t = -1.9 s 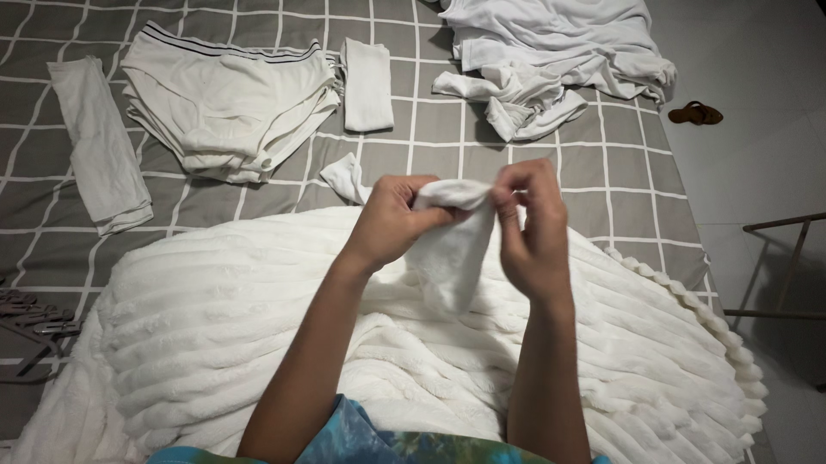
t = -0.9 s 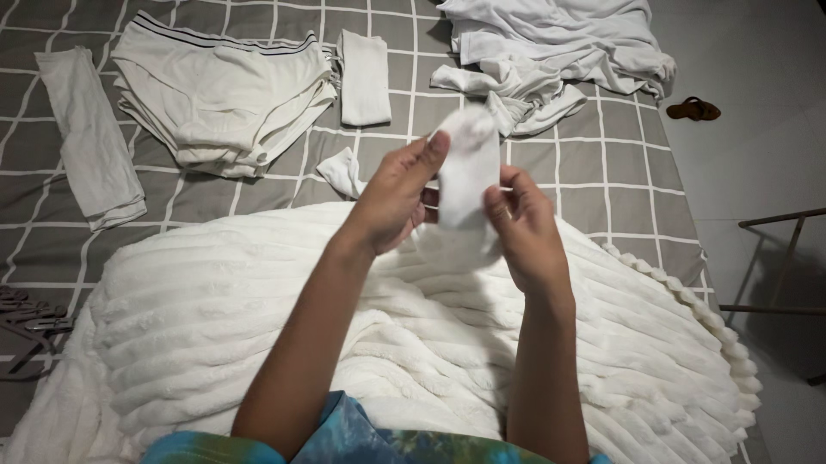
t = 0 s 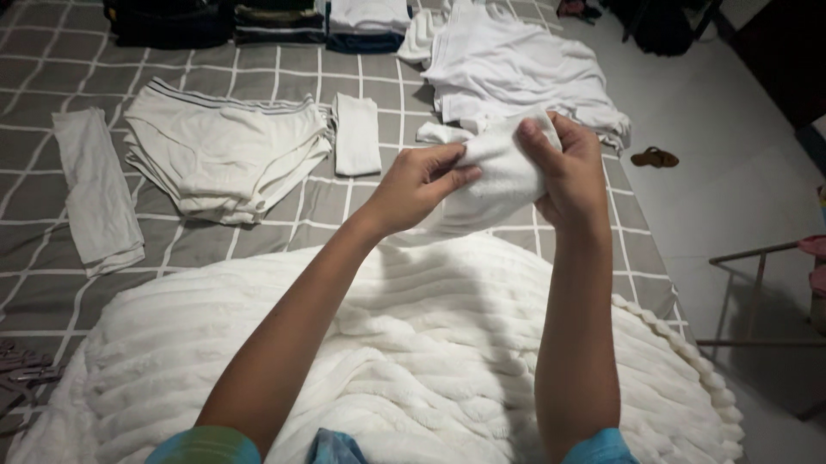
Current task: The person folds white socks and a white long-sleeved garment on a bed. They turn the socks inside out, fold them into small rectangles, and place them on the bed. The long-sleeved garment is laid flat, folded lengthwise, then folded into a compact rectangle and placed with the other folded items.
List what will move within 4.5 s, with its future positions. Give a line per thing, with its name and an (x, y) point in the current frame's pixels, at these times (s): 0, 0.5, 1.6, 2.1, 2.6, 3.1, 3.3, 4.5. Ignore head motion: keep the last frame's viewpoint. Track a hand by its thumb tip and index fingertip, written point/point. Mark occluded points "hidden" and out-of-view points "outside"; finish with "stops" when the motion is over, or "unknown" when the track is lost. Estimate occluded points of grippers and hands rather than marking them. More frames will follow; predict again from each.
long white sock: (497, 178) (438, 128) (391, 246) (396, 238) (391, 248) (405, 222) (407, 242) (380, 170)
left hand: (476, 175)/(470, 173) (422, 29)/outside (377, 172)/(380, 164) (380, 179)/(374, 152) (381, 189)/(373, 169) (385, 172)/(377, 147) (398, 204)/(393, 183) (372, 172)/(354, 90)
right hand: (527, 123)/(515, 122) (477, 97)/(449, 91) (436, 170)/(408, 186) (432, 178)/(421, 211) (401, 194)/(394, 211) (433, 162)/(422, 191) (433, 158)/(417, 183) (406, 152)/(387, 155)

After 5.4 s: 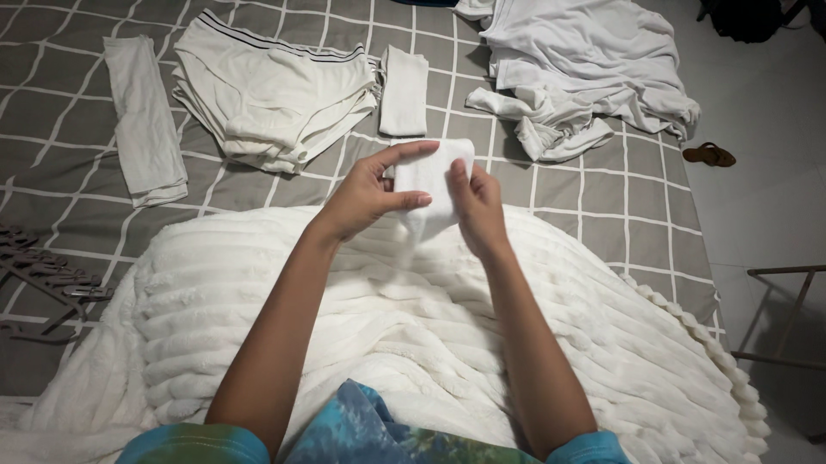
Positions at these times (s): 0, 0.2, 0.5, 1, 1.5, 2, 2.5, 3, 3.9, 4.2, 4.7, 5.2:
long white sock: (434, 187) (437, 191) (437, 215) (440, 197) (443, 210) (435, 225) (430, 226) (427, 201) (423, 205) (428, 202) (415, 185) (410, 177)
left hand: (428, 202)/(434, 146) (417, 202)/(426, 138) (427, 214)/(430, 182) (440, 207)/(433, 159) (431, 193)/(418, 145) (435, 216)/(440, 194) (408, 221)/(423, 208) (433, 241)/(436, 220) (413, 202)/(409, 162) (412, 196)/(415, 168) (416, 207)/(397, 158) (413, 191)/(373, 134)
right hand: (458, 160)/(441, 178) (473, 159)/(462, 182) (467, 155)/(452, 177) (479, 169)/(453, 176) (463, 176)/(452, 183) (455, 178)/(450, 195) (456, 184)/(450, 191) (469, 188)/(449, 176) (461, 198)/(449, 199) (433, 219)/(430, 205) (454, 195)/(447, 197) (440, 213)/(466, 184)

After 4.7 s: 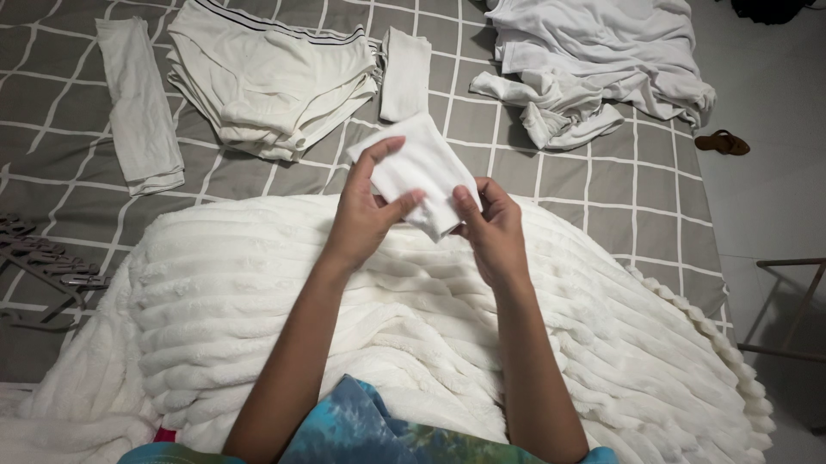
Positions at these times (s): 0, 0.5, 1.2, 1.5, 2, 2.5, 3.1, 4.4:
long white sock: (419, 174) (412, 165) (531, 153) (575, 161) (574, 188) (557, 195) (570, 191) (569, 176)
left hand: (421, 197)/(402, 145) (418, 180)/(377, 120) (377, 94)/(356, 76) (404, 117)/(393, 92) (438, 167)/(432, 142) (412, 190)/(400, 176) (471, 190)/(443, 167) (429, 190)/(423, 163)
right hand: (460, 185)/(453, 186) (446, 204)/(473, 174) (666, 210)/(665, 194) (740, 202)/(739, 192) (715, 238)/(711, 227) (692, 258)/(690, 243) (484, 177)/(491, 168) (514, 166)/(542, 147)

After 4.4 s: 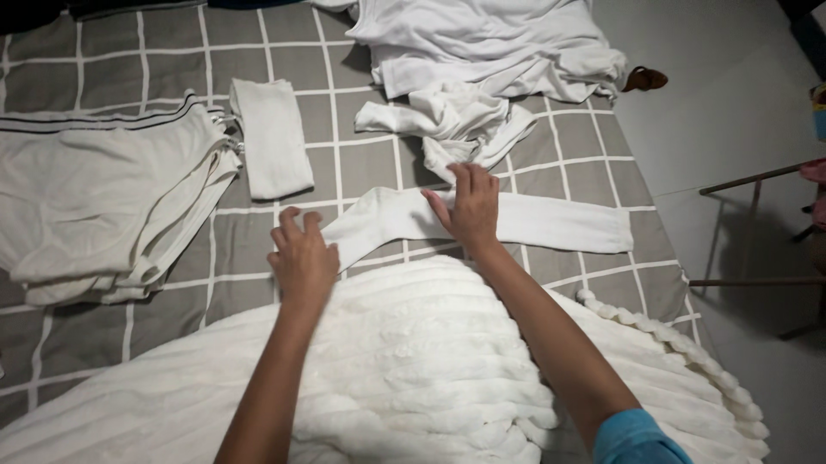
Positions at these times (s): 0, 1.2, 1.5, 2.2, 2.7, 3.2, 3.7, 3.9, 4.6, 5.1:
long white sock: (484, 218) outside stops
long white sock: (454, 144) (382, 204) (346, 304) (303, 397) (307, 437) (303, 413) (299, 418) (305, 421) (314, 407) (314, 417)
left hand: (334, 249)/(316, 220) (367, 260)/(326, 194) (237, 363)/(236, 335) (195, 436)/(229, 439) (283, 392)/(272, 364) (251, 367)/(251, 354) (250, 357)/(252, 333) (280, 349)/(297, 339) (297, 315)/(294, 308) (323, 348)/(326, 330)
right hand: (427, 192)/(451, 165) (433, 171)/(395, 150) (544, 290)/(469, 238) (410, 302)/(389, 274) (318, 374)/(308, 339) (349, 331)/(323, 324) (336, 343)/(332, 338) (342, 340)/(330, 322) (337, 325)/(337, 313) (376, 330)/(350, 324)

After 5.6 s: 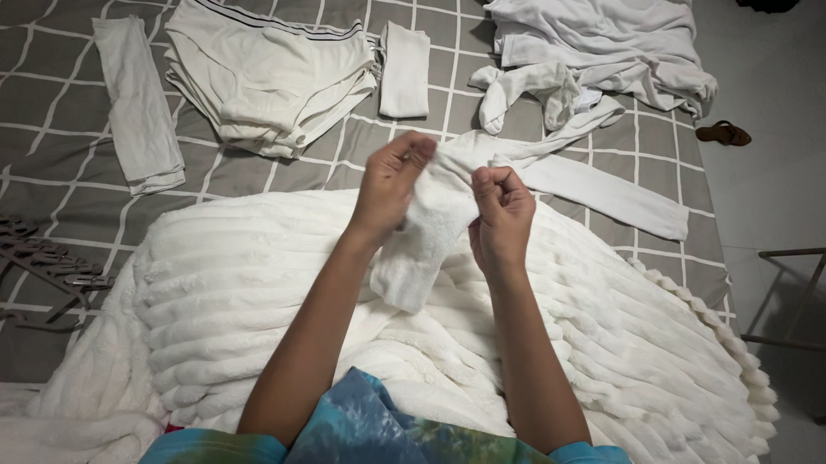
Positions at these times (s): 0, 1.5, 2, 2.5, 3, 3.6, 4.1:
long white sock: (432, 226) (424, 201) (452, 196) (287, 142) (363, 175) (404, 196) (416, 194)
left hand: (427, 144)/(439, 159) (389, 133)/(404, 142) (435, 175)/(440, 195) (235, 77)/(263, 85) (306, 108)/(303, 136) (397, 168)/(401, 149) (403, 161)/(403, 152)
right hand: (485, 169)/(479, 177) (478, 184)/(464, 203) (510, 136)/(488, 163) (313, 92)/(296, 108) (417, 96)/(416, 131) (440, 143)/(424, 154) (463, 134)/(449, 165)

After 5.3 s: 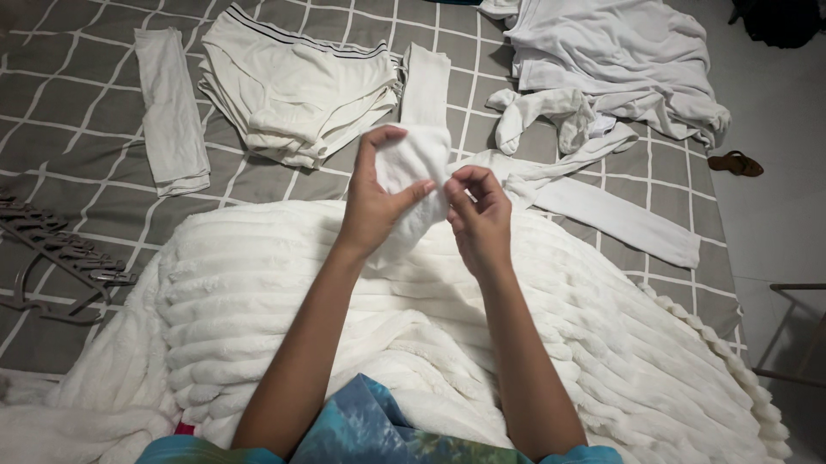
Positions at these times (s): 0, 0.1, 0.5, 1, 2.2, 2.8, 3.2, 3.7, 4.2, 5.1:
long white sock: (413, 184) (410, 173) (408, 169) (416, 175) (438, 199) (436, 205) (420, 189) (419, 196) (421, 211) (442, 213)
left hand: (434, 185)/(402, 132) (429, 179)/(394, 127) (427, 172)/(383, 123) (422, 183)/(383, 116) (425, 201)/(429, 148) (441, 213)/(443, 186) (429, 188)/(405, 172) (425, 189)/(399, 165) (429, 225)/(429, 158) (427, 225)/(439, 173)
right hand: (453, 183)/(457, 175) (439, 188)/(445, 181) (440, 185)/(443, 177) (463, 177)/(462, 179) (472, 163)/(459, 188) (490, 165)/(465, 164) (442, 195)/(441, 188) (449, 191)/(446, 192) (456, 182)/(440, 202) (480, 151)/(473, 171)

